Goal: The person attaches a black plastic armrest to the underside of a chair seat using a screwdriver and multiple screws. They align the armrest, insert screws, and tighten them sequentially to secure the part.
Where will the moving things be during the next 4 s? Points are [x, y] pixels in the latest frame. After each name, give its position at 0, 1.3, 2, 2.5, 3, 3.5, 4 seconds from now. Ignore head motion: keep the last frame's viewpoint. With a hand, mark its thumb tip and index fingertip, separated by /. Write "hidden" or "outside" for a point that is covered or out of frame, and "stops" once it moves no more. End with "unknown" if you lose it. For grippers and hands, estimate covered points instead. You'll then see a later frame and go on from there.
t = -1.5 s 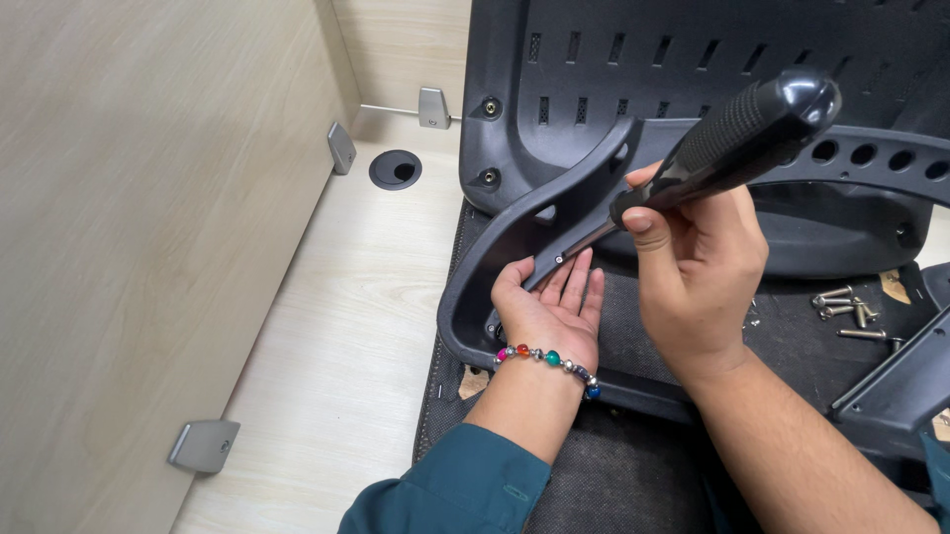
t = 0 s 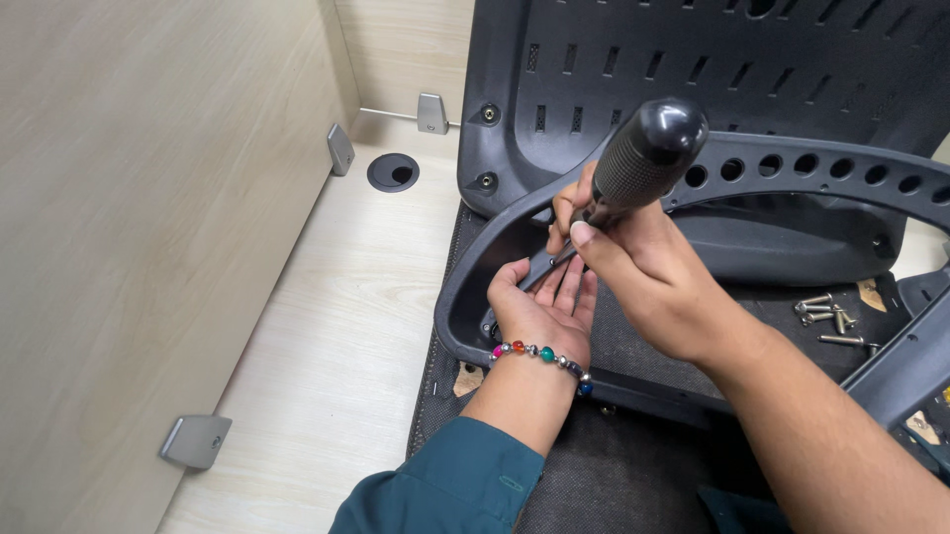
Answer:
black-handled screwdriver: [626, 181] [644, 169] [725, 157] [893, 230] outside [902, 349] [813, 372]
black plastic armrest: [720, 166] [749, 165] [771, 163] [765, 173] [765, 182] [734, 171] [747, 176]
left hand: [521, 260]/[554, 256] [522, 262]/[551, 258] [540, 248]/[557, 252] [559, 250]/[568, 253] [555, 260]/[564, 260] [536, 250]/[542, 253] [540, 249]/[549, 249]
right hand: [576, 232]/[569, 202] [583, 222]/[586, 181] [641, 210]/[669, 152] [785, 233]/[816, 219] [780, 237]/[794, 227] [708, 365]/[693, 308] [689, 360]/[697, 317]

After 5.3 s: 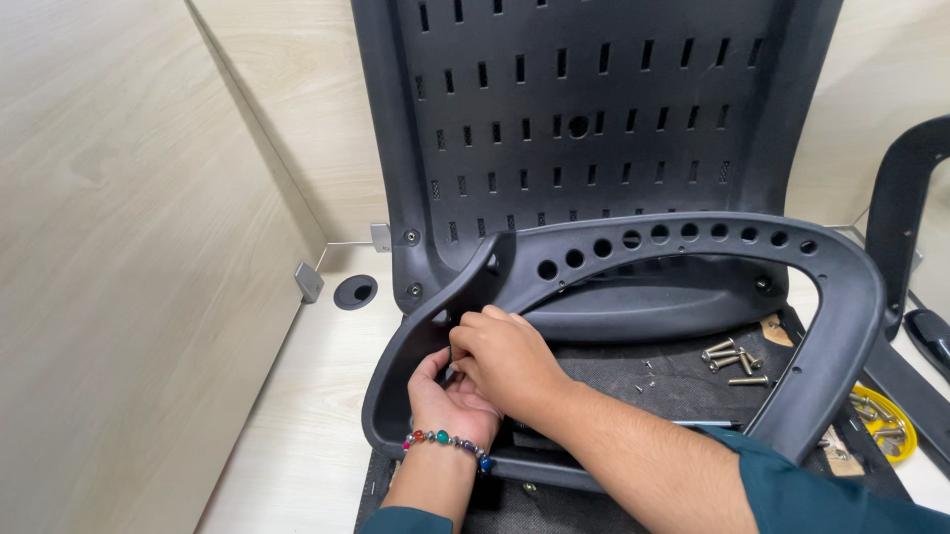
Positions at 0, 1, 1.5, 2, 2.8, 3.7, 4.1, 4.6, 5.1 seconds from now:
black-handled screwdriver: [675, 424] [675, 424] [675, 424] [675, 424] [675, 424] [675, 424] [675, 424] [571, 430] [557, 350]
left hand: [443, 353]/[465, 351] [441, 351]/[459, 352] [440, 350]/[457, 347] [444, 345]/[467, 346] [438, 350]/[459, 346] [452, 345]/[461, 345] [449, 345]/[459, 340] [457, 340]/[466, 338] [459, 338]/[469, 337]
right hand: [461, 361]/[467, 361] [462, 351]/[468, 347] [467, 348]/[466, 340] [470, 358]/[466, 338] [464, 345]/[465, 338] [467, 348]/[473, 345] [555, 397]/[557, 345] [565, 453]/[573, 412] [550, 367]/[556, 353]

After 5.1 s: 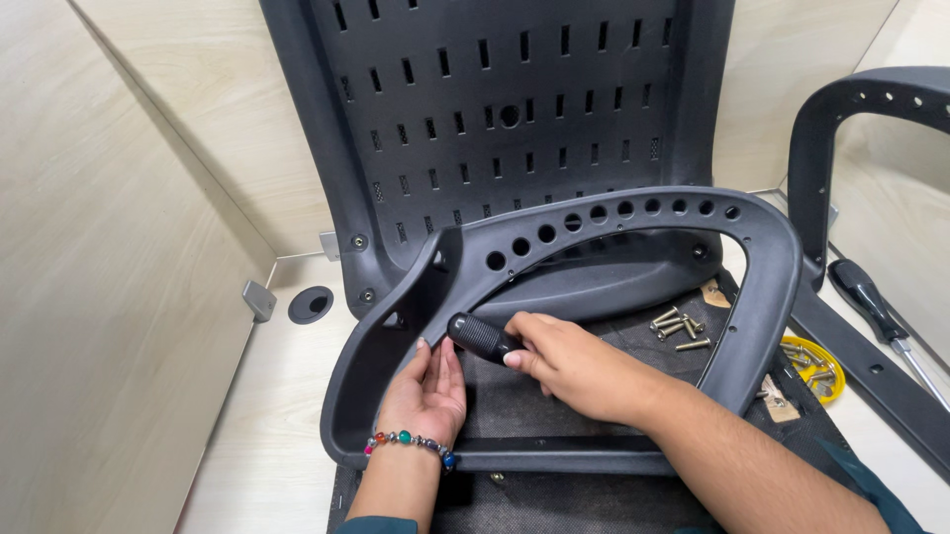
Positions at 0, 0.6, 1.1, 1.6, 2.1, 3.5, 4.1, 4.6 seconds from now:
black-handled screwdriver: [497, 344] [432, 235] [382, 232] [391, 264] [354, 292] [300, 314] [368, 292] [378, 292]
black plastic armrest: [560, 231] [557, 235] [550, 239] [549, 232] [527, 246] [529, 246] [553, 232] [559, 229]
left hand: [420, 344]/[431, 341] [419, 348]/[427, 346] [400, 355]/[422, 350] [389, 360]/[420, 345] [389, 359]/[423, 345] [391, 359]/[428, 349] [415, 347]/[427, 345] [413, 349]/[430, 342]
right hand: [508, 361]/[515, 347] [443, 267]/[435, 257] [417, 267]/[419, 242] [410, 292]/[421, 253] [403, 316]/[397, 279] [390, 334]/[376, 314] [401, 332]/[395, 273] [399, 326]/[406, 297]

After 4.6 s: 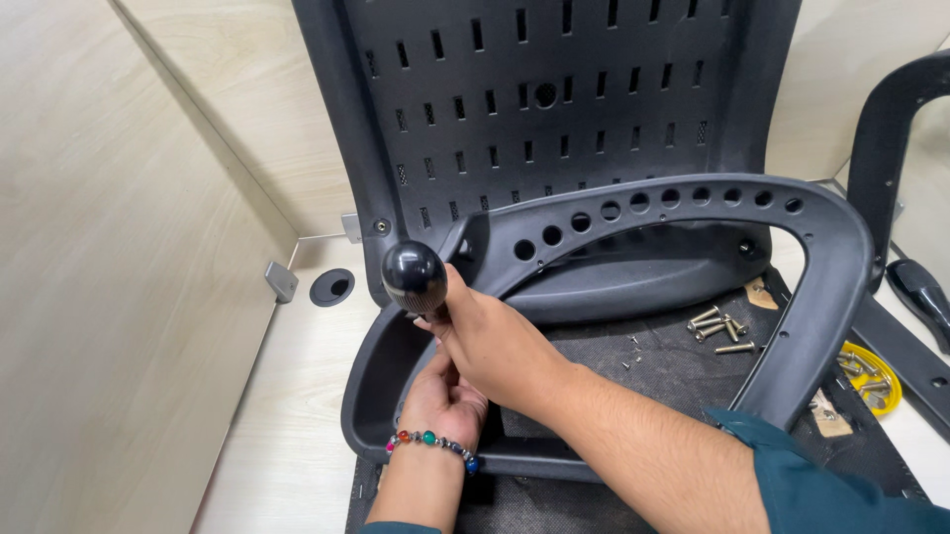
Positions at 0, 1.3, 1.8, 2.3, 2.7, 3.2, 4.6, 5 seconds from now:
black-handled screwdriver: [420, 289] [437, 275] [466, 251] [438, 265] [392, 300] [396, 295] [440, 270] [455, 323]
left hand: [439, 339]/[456, 333] [438, 341]/[452, 335] [423, 339]/[444, 338] [408, 358]/[447, 336] [413, 355]/[450, 343] [411, 355]/[452, 341] [442, 339]/[452, 338] [431, 338]/[448, 338]
right hand: [428, 318]/[436, 288] [443, 317]/[442, 279] [453, 303]/[451, 264] [436, 320]/[427, 282] [426, 333]/[412, 292] [421, 336]/[421, 308] [449, 298]/[457, 281] [470, 328]/[478, 313]

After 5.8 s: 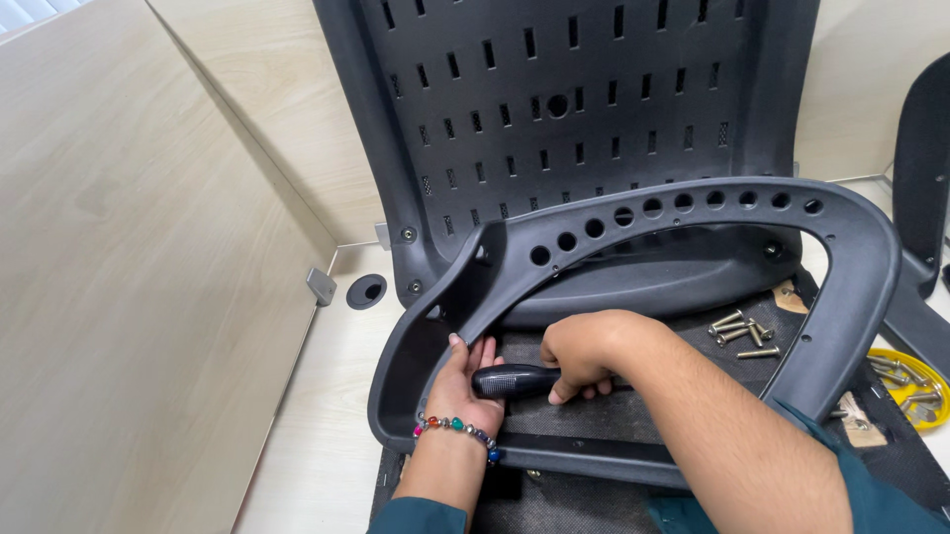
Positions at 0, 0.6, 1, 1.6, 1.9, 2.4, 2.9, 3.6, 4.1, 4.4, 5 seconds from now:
black-handled screwdriver: [542, 381] [527, 410] stops
left hand: [453, 336]/[471, 332] [454, 336]/[471, 336] [451, 337]/[466, 336] [453, 338]/[475, 336] [458, 340]/[475, 334] [455, 353]/[465, 347] [488, 358]/[500, 356] [455, 367]/[450, 344] [462, 354]/[461, 347] [464, 350]/[459, 352] [467, 344]/[460, 354]
right hand: [557, 409]/[575, 386] [499, 356]/[517, 339] [490, 305]/[482, 335] [491, 307]/[485, 331] [479, 312]/[480, 338] [475, 325]/[473, 338] [485, 315]/[485, 330] [483, 319]/[481, 344] stops

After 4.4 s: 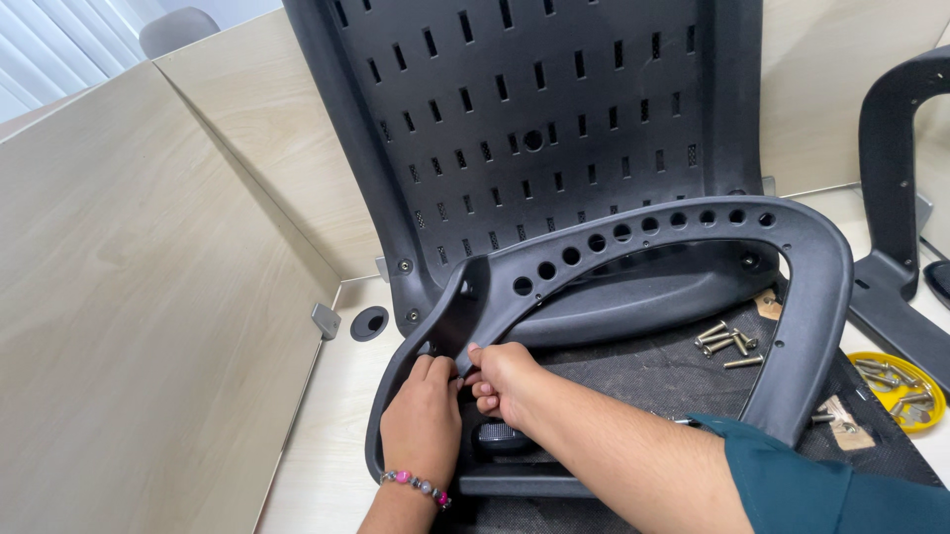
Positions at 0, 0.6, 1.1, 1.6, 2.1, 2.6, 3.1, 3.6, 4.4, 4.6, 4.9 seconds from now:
black-handled screwdriver: [509, 438] [509, 438] [509, 438] [509, 438] [509, 438] [509, 438] [509, 438] [554, 429] [480, 287] [470, 277] [480, 268]
black plastic armrest: [583, 252] [585, 247] [585, 247] [589, 246] [585, 250] [583, 254] [578, 252] [579, 254] [603, 243] [580, 255] [582, 256]
left hand: [454, 377]/[449, 379] [456, 371]/[450, 381] [453, 383]/[454, 371] [455, 390]/[458, 371] [459, 382]/[456, 371] [448, 374]/[473, 386] [418, 377]/[456, 388] [431, 394]/[458, 388] [446, 373]/[461, 383] stops
right hand: [472, 345]/[471, 371] [471, 342]/[471, 369] [471, 344]/[472, 365] [473, 344]/[478, 366] [475, 347]/[475, 368] [477, 348]/[474, 377] [476, 356]/[474, 375] [582, 459]/[572, 418] [494, 322]/[483, 308] [469, 295]/[463, 287] [460, 297]/[473, 268]

